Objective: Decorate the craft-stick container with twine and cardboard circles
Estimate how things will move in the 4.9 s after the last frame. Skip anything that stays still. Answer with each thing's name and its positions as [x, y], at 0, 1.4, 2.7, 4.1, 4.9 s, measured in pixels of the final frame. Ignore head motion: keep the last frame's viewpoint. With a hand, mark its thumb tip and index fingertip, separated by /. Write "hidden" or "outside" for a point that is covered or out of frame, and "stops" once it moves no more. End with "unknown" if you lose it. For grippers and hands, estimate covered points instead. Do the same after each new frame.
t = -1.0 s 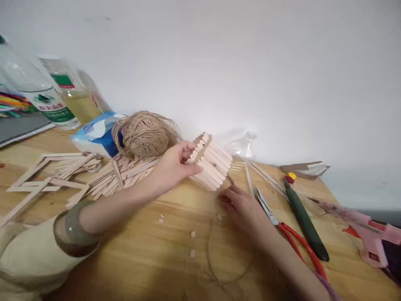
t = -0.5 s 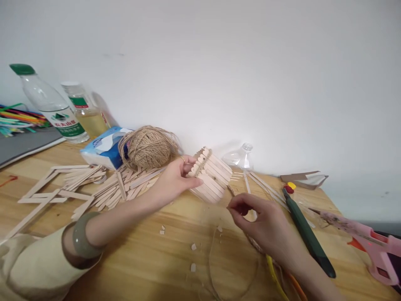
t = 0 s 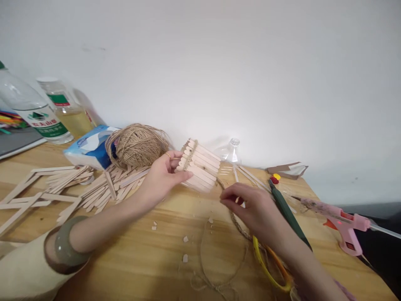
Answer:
craft-stick container with twine: [199, 166] [198, 167] [214, 185] [217, 187] [223, 182]
small cardboard circle: [221, 201] [232, 184] [213, 193] [212, 192] [217, 199]
left hand: [197, 175]/[190, 160] [192, 174]/[186, 159] [207, 206]/[205, 184] [210, 206]/[205, 185] [208, 209]/[203, 188]
right hand: [226, 197]/[223, 201] [232, 182]/[233, 181] [222, 194]/[212, 188] [228, 196]/[213, 196] [222, 197]/[226, 201]

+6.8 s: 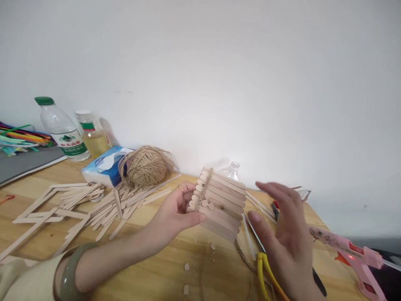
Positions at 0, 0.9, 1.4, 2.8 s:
craft-stick container with twine: [219, 203] [214, 204] [214, 203] [229, 221]
small cardboard circle: [211, 206] [206, 208] [203, 209] [214, 222]
left hand: [211, 215]/[204, 195] [207, 210]/[209, 183] [200, 218]/[208, 185] [222, 240]/[221, 200]
right hand: [251, 211]/[256, 188] [213, 223]/[230, 183] [218, 225]/[236, 182] unknown

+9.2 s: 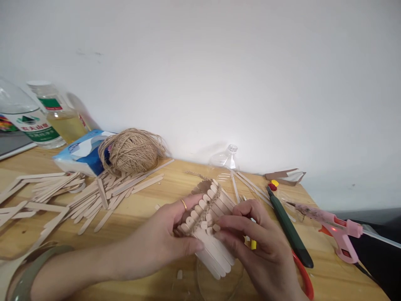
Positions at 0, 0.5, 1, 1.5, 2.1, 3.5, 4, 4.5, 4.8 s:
small cardboard circle: [216, 227] [216, 228] [215, 227] [214, 228] [208, 226] [210, 232] [210, 233] [211, 236] [211, 237]
left hand: [207, 249]/[213, 194] [208, 247]/[215, 193] [207, 247]/[214, 193] [208, 249]/[218, 197] [209, 240]/[216, 193] [208, 248]/[220, 196] [207, 249]/[219, 197] [209, 252]/[219, 199] [209, 253]/[219, 200]
right hand: [220, 225]/[213, 224] [224, 226]/[218, 229] [225, 225]/[216, 228] [224, 226]/[214, 230] [227, 224]/[219, 222] [227, 226]/[217, 228] [226, 229]/[216, 234] [227, 230]/[217, 238] [228, 231]/[219, 241]

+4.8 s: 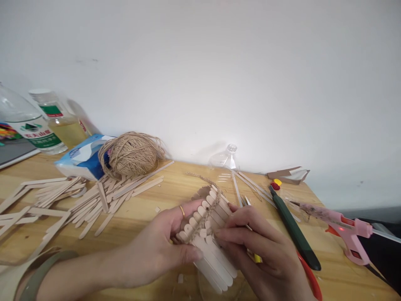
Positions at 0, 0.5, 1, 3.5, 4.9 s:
craft-stick container with twine: [211, 237] [210, 237] [210, 236] [256, 222] [289, 292]
small cardboard circle: [203, 233] [203, 233] [202, 232] [239, 218] [273, 281]
small cardboard circle: [209, 239] [209, 239] [208, 238] [244, 225] [283, 294]
left hand: [206, 256]/[217, 201] [206, 255]/[217, 201] [207, 255]/[218, 203] [250, 246]/[244, 203] outside/[307, 284]

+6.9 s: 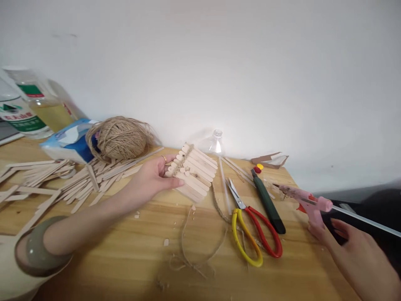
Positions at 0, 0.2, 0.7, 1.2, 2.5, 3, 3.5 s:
craft-stick container with twine: [194, 173] [189, 167] [175, 154] [176, 156] [192, 192] [191, 193] [191, 196]
pink hot glue gun: [313, 200] [305, 198] stops
small cardboard circle: [182, 170] [178, 165] [166, 153] [168, 154] [185, 188] stops
small cardboard circle: [187, 173] [183, 168] [171, 154] [172, 157] [188, 192] stops
small cardboard circle: [194, 208] [194, 208] [194, 208] [198, 199] [195, 183] [194, 186] [195, 189]
left hand: [192, 183]/[192, 161] [189, 178]/[190, 158] [175, 163]/[178, 148] [174, 166]/[178, 152] [186, 205]/[201, 181] [186, 207]/[202, 181] [187, 212]/[206, 180]

